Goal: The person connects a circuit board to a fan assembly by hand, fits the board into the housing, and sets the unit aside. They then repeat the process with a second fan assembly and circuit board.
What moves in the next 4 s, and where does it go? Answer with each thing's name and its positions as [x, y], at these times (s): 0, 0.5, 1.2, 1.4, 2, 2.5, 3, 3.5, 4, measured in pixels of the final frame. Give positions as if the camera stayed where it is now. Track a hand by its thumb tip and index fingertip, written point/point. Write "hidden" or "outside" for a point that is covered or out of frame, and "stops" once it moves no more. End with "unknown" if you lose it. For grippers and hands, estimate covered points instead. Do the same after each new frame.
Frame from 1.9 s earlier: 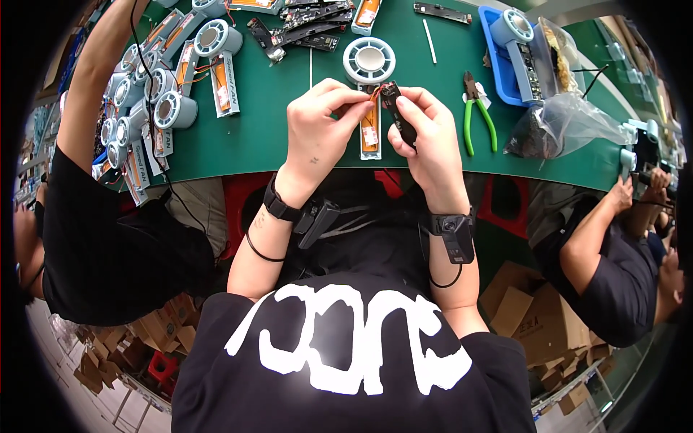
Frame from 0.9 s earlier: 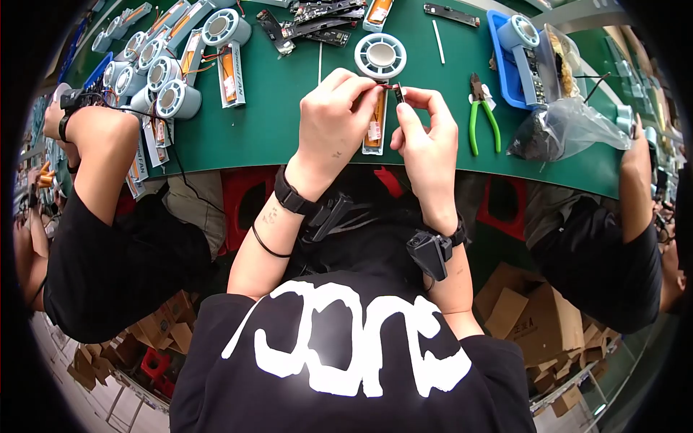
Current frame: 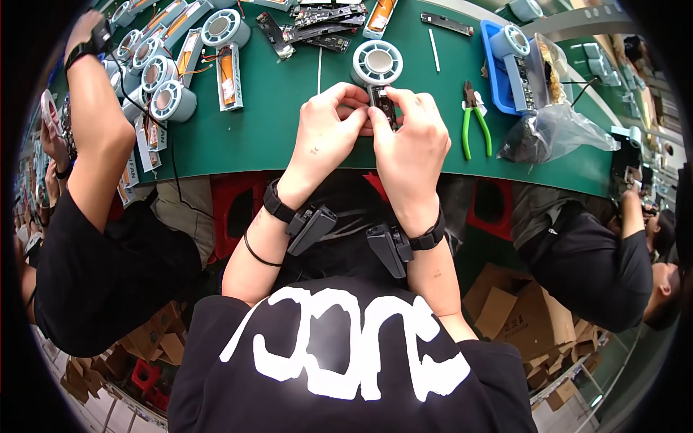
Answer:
light blue handheld fan assembly: [378, 84] [382, 86] [501, 12] [475, 87] [459, 140] [456, 152] [601, 69] [570, 41] [614, 55]
black circuit board: [383, 108] [385, 107] [495, 41] [462, 121] hidden hidden hidden hidden [613, 65]
light blue handheld fan assembly: hidden hidden outside outside [546, 39] [537, 23] outside outside outside
left hand: [365, 106]/[367, 100] [354, 110]/[355, 106] outside outside [552, 45]/[542, 21] [538, 32]/[522, 11] outside outside outside
right hand: [378, 110]/[390, 92] [376, 118]/[399, 88] [490, 52]/[521, 30] [470, 124]/[502, 97] [467, 175]/[494, 150] [473, 189]/[497, 163] [596, 70]/[598, 73] [568, 52]/[575, 51] [647, 76]/[643, 72]

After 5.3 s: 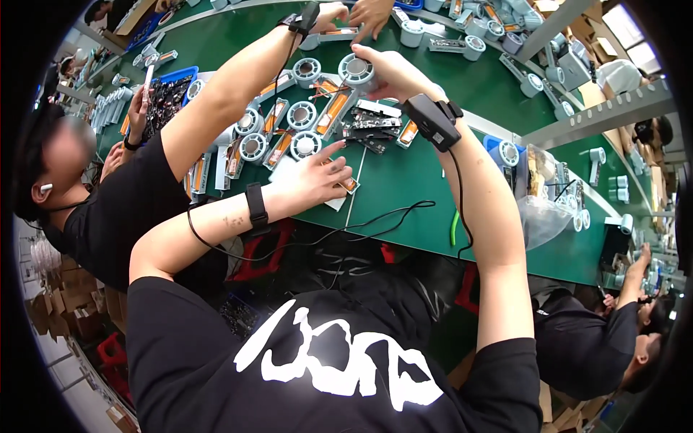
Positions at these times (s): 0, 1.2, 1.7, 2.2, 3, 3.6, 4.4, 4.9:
light blue handheld fan assembly: [346, 91] [458, 212] [420, 188] [429, 195] stops
black circuit board: hidden hidden [374, 148] [374, 212] [384, 207] [391, 205] [396, 204] [399, 200]
left hand: [325, 190]/[332, 184] [381, 201]/[390, 195] [366, 152]/[381, 142] [383, 192]/[395, 187] [388, 194]/[398, 188] [397, 194]/[406, 185] stops
right hand: [353, 51]/[356, 72] [484, 174]/[466, 174] [434, 160]/[434, 163] [421, 206]/[420, 193] [408, 200]/[408, 194] [417, 196]/[420, 194] [409, 201]/[411, 198] [411, 197]/[415, 195]

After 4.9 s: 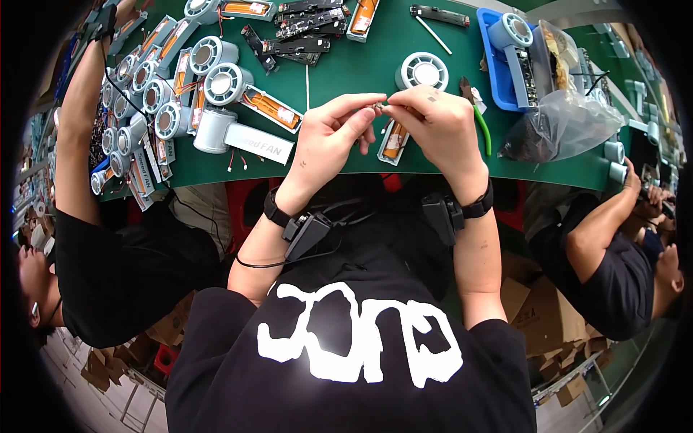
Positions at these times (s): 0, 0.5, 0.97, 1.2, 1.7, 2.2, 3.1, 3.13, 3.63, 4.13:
black circuit board: [374, 114] [383, 116] [384, 118] [388, 120] [393, 120] [394, 123] [458, 126] [458, 126] [448, 137] [445, 131]
left hand: [367, 111]/[381, 96] [374, 119]/[391, 102] [371, 118]/[395, 100] [376, 121]/[398, 105] [380, 126]/[399, 109] [385, 127]/[403, 108] [381, 134]/[405, 121] [383, 135]/[407, 126] [423, 113]/[432, 102] [424, 115]/[432, 107]
right hand: [390, 106]/[394, 102] [390, 114]/[399, 109] [392, 113]/[395, 108] [397, 115]/[399, 109] [401, 113]/[401, 108] [401, 115]/[403, 111] [446, 131]/[447, 105] [447, 129]/[446, 104] [452, 125]/[437, 100] [445, 129]/[433, 101]

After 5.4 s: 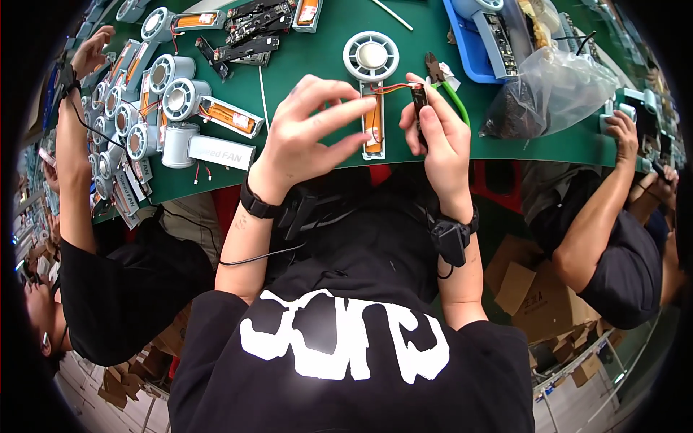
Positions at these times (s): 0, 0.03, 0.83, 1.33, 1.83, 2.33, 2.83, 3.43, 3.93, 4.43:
black circuit board: [420, 111] [422, 112] [423, 95] [407, 110] [403, 110] [395, 113] [394, 113] [394, 113] [399, 102] [402, 126]
left hand: [371, 119]/[377, 95] [369, 123]/[374, 99] [369, 97]/[358, 93] [384, 100]/[382, 92] [386, 98]/[379, 93] [381, 108]/[378, 99] [380, 112]/[382, 98] [383, 115]/[373, 104] [357, 127]/[349, 104] [365, 93]/[368, 86]
right hand: [416, 108]/[403, 77] [423, 102]/[409, 74] [425, 84]/[411, 60] [403, 118]/[401, 89] [395, 118]/[400, 87] [393, 119]/[394, 88] [397, 124]/[388, 95] [399, 125]/[392, 97] [402, 112]/[394, 82] [402, 114]/[388, 89]

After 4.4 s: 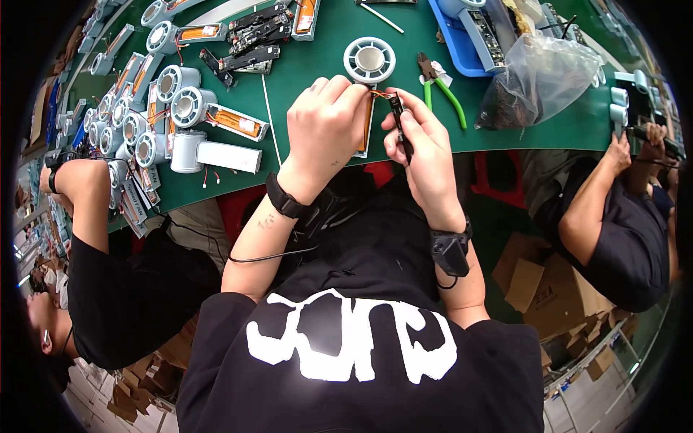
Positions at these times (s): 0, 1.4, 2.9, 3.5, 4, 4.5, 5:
light blue handheld fan assembly: [367, 83] [370, 81] hidden outside outside hidden hidden
black circuit board: [401, 126] [380, 99] hidden hidden hidden hidden hidden
light blue handheld fan assembly: hidden hidden outside outside outside [153, 11] [154, 98]
light blue handheld fan assembly: hidden hidden outside outside outside hidden [274, 35]
left hand: [364, 96]/[366, 90] [351, 126]/[367, 97] outside outside outside outside [169, 79]/[164, 50]
right hand: [400, 113]/[385, 92] [378, 104]/[387, 82] unknown

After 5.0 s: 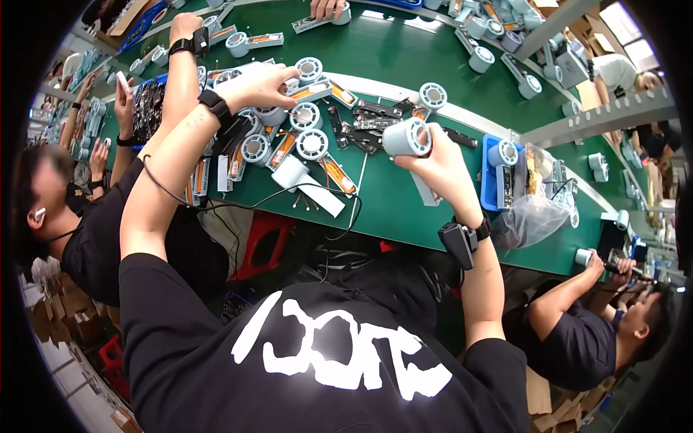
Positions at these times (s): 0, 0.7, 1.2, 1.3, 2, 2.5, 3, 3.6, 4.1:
light blue handheld fan assembly: [413, 152] [427, 189] [420, 186] [420, 186] [478, 183] stops
light blue handheld fan assembly: [427, 107] [427, 107] [427, 107] [424, 109] [441, 166] [435, 172] [438, 188] stops
light blue handheld fan assembly: [324, 82] [324, 82] [324, 82] [324, 82] [324, 82] [324, 82] [324, 82] [350, 86] [387, 71]
left hand: [290, 104]/[295, 76] [376, 126]/[378, 110] [412, 112]/[411, 99] [409, 110]/[410, 100] [425, 163]/[425, 160] [375, 142]/[381, 126] [326, 120]/[333, 119] [338, 141]/[334, 142] [325, 78]/[317, 70]
right hand: [398, 160]/[419, 143] [413, 183]/[439, 170] [417, 209]/[433, 197] [412, 212]/[429, 200] [449, 193]/[466, 187] [395, 206]/[401, 184] [386, 160]/[391, 144] [359, 99]/[365, 95] [393, 86]/[396, 84]

